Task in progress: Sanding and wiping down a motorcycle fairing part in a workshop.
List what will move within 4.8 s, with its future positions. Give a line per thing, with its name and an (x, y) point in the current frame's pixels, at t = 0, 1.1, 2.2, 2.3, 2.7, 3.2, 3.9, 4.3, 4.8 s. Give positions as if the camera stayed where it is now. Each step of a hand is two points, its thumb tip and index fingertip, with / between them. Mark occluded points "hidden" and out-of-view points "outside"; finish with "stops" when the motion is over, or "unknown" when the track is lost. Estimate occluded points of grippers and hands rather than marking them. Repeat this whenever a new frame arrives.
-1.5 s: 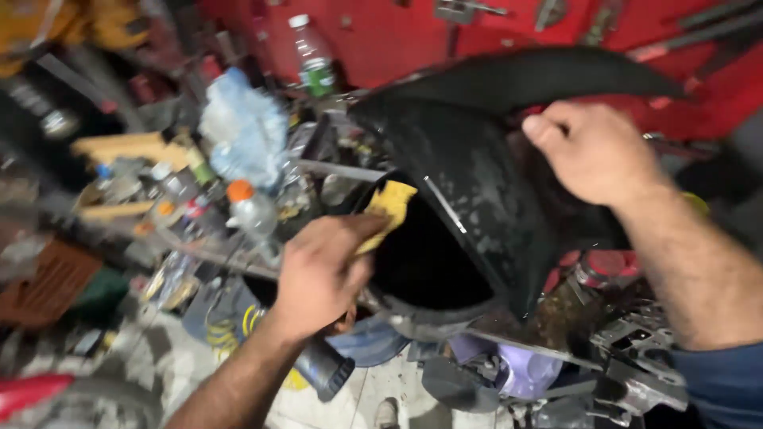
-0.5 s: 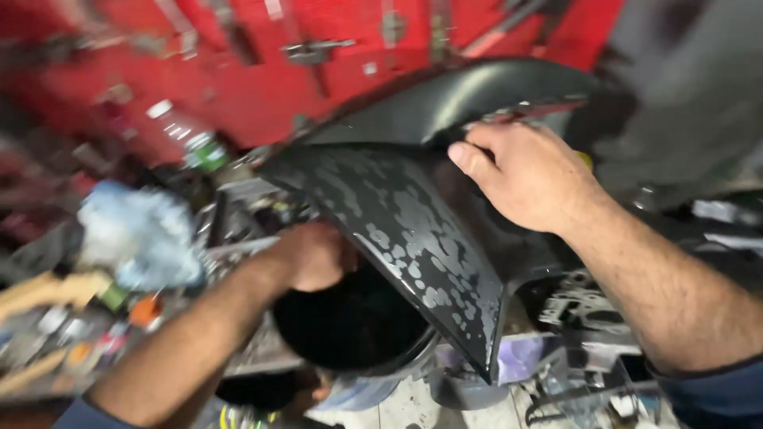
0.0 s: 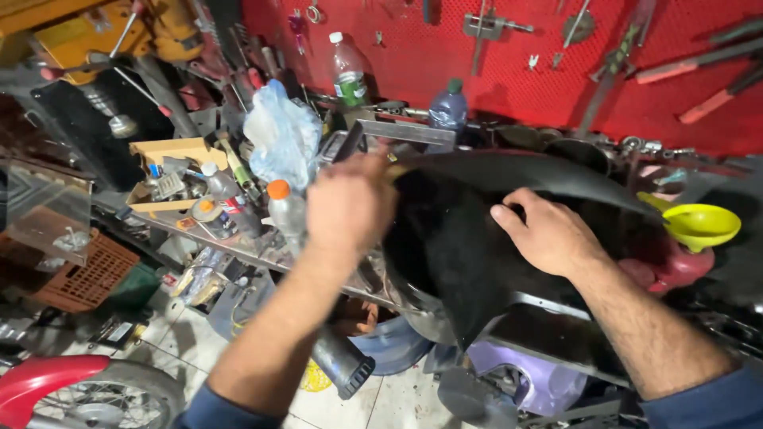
black motorcycle fairing panel: (489, 226) (499, 228) (499, 229) (496, 224) (496, 226) (501, 229) (495, 230) (497, 209) (501, 232)
yellow sandpaper sheet: (393, 173) (474, 301) (450, 194) (424, 181) (506, 308) (442, 184) (427, 188) (527, 274) (475, 201)
left hand: (383, 188)/(387, 163) (471, 385)/(472, 307) (479, 242)/(458, 188) (464, 217)/(436, 169) (506, 419)/(512, 311) (472, 225)/(444, 173) (454, 227)/(424, 174) (534, 370)/(515, 269) (496, 258)/(473, 195)
right hand: (496, 213)/(509, 205) (504, 215)/(516, 209) (508, 212)/(513, 216) (509, 213)/(514, 215) (510, 212)/(516, 218) (512, 211)/(517, 215) (510, 214)/(516, 214) (510, 216)/(517, 220) (510, 220)/(510, 216)

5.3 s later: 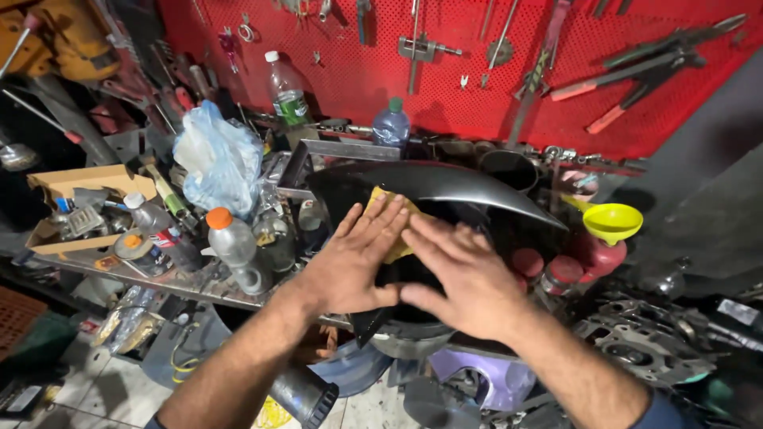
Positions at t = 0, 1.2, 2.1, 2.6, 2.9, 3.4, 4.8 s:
black motorcycle fairing panel: (423, 226) (384, 221) (377, 223) (370, 215) (374, 215) (368, 212) (378, 227)
yellow sandpaper sheet: (396, 222) (388, 249) (447, 287) (421, 258) (404, 268) (389, 266) (391, 239)
left hand: (397, 290)/(402, 206) (368, 248)/(376, 222) (345, 289)/(354, 253) (342, 298)/(350, 256) (344, 290)/(352, 261) (340, 287)/(348, 256) (340, 289)/(362, 268)
right hand: (415, 290)/(416, 229) (342, 299)/(380, 244) (380, 309)/(444, 275) (364, 286)/(413, 258) (360, 296)/(400, 258) (338, 310)/(380, 259) (336, 273)/(386, 239)

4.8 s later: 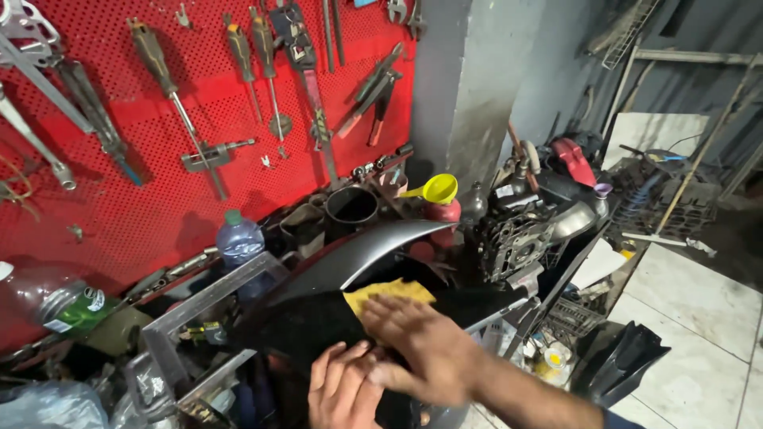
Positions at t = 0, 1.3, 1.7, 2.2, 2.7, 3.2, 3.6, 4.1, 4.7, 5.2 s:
black motorcycle fairing panel: (364, 307) (386, 314) (371, 326) (368, 314) (374, 314) (371, 309) (369, 308) (376, 299) (383, 313) (377, 316)
yellow sandpaper sheet: (389, 305) (488, 321) (422, 354) (423, 344) (429, 357) (429, 350) (415, 342) (414, 334) (457, 346) (477, 340)
left hand: (393, 391)/(386, 354) (366, 309)/(355, 292) (364, 308)/(346, 275) (367, 304)/(350, 276) (368, 304)/(354, 278) (362, 305)/(353, 282) (358, 305)/(348, 284) (364, 302)/(353, 281) (366, 304)/(355, 286) (367, 306)/(357, 293)
right hand: (383, 381)/(378, 311) (461, 398)/(457, 311) (410, 426)/(403, 342) (406, 413)/(403, 339) outside/(411, 356) outside/(413, 358) (387, 401)/(398, 335) (383, 401)/(393, 343) (434, 416)/(441, 347) (448, 416)/(461, 366)

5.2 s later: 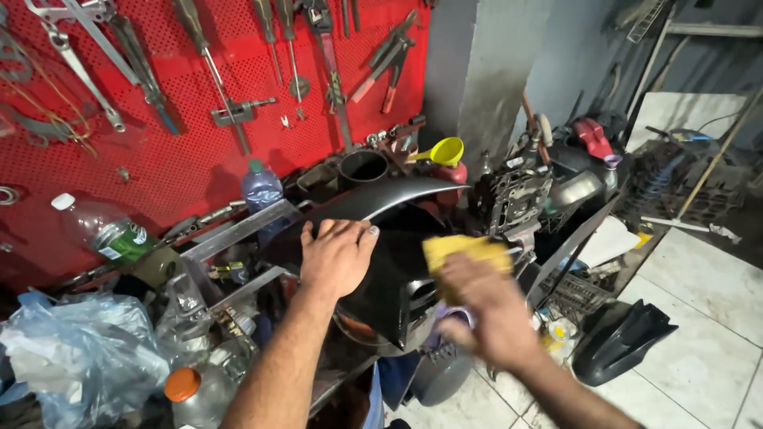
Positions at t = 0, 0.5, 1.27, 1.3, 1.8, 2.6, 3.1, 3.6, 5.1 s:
yellow sandpaper sheet: (465, 261) (505, 257) (406, 264) (412, 268) (409, 271) (399, 247) (353, 245) (361, 247) (419, 279)
left hand: (373, 233)/(365, 227) (373, 233)/(366, 233) (372, 235)/(362, 236) (371, 234)/(361, 236) (375, 235)/(367, 230) (449, 289)/(435, 246) (420, 285)/(390, 244) (431, 302)/(403, 259) (405, 271)/(380, 218)
right hand: (434, 318)/(451, 285) (464, 299)/(479, 256) (383, 313)/(395, 259) (391, 322)/(400, 264) (389, 326)/(394, 272) (485, 279)/(469, 223) (496, 262)/(478, 234) (493, 262)/(477, 232) (452, 318)/(440, 237)

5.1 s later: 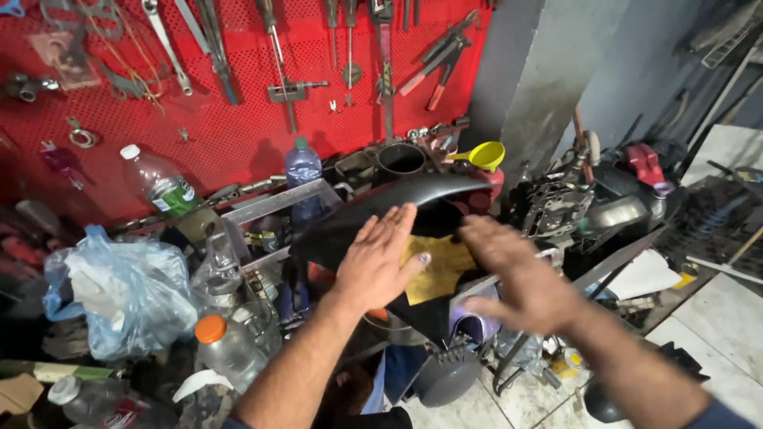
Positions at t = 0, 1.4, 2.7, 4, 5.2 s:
black motorcycle fairing panel: (399, 236) (419, 238) (414, 235) (377, 116) (396, 137)
yellow sandpaper sheet: (435, 267) (474, 274) (463, 273) (456, 242) (428, 240)
left hand: (423, 257)/(407, 204) (418, 258)/(414, 213) (412, 255)/(401, 207) (318, 180)/(290, 180) (362, 209)/(357, 203)
right hand: (461, 309)/(462, 230) (456, 326)/(467, 262) (428, 349)/(441, 266) (469, 230)/(453, 210) (445, 225)/(427, 229)

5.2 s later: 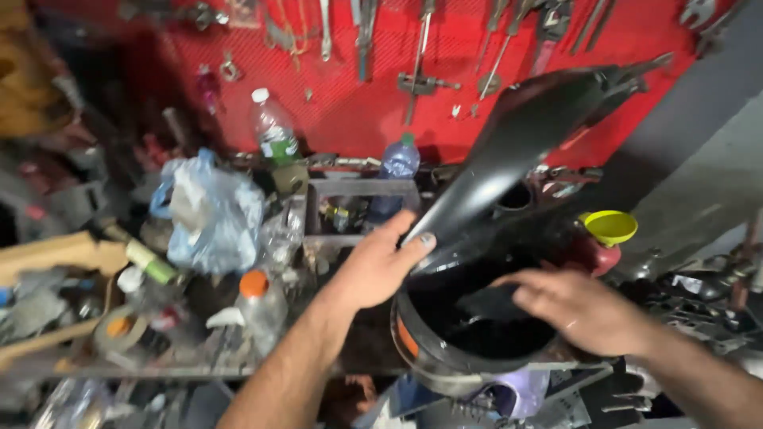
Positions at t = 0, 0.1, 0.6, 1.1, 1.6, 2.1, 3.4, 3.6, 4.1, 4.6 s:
black motorcycle fairing panel: (507, 179) (492, 198) (487, 190) (500, 180) (499, 182) (502, 182) (503, 183) (503, 181) stops
yellow sandpaper sheet: (491, 303) (535, 290) (505, 238) (497, 238) (493, 240) (498, 238) (507, 238) (446, 276) (439, 271) (451, 262)
left hand: (432, 243)/(430, 231) (428, 245)/(429, 234) (417, 271)/(421, 213) (408, 277)/(418, 217) (407, 277)/(418, 219) (407, 279)/(420, 220) (400, 274)/(410, 221) (399, 273)/(413, 219) stops
right hand: (519, 297)/(497, 288) (563, 278)/(538, 268) (488, 269)/(489, 231) (453, 294)/(474, 241) (482, 270)/(484, 246) (484, 272)/(482, 259) (492, 263)/(496, 237) (421, 311)/(419, 279) (425, 302)/(421, 283) (451, 293)/(446, 271)

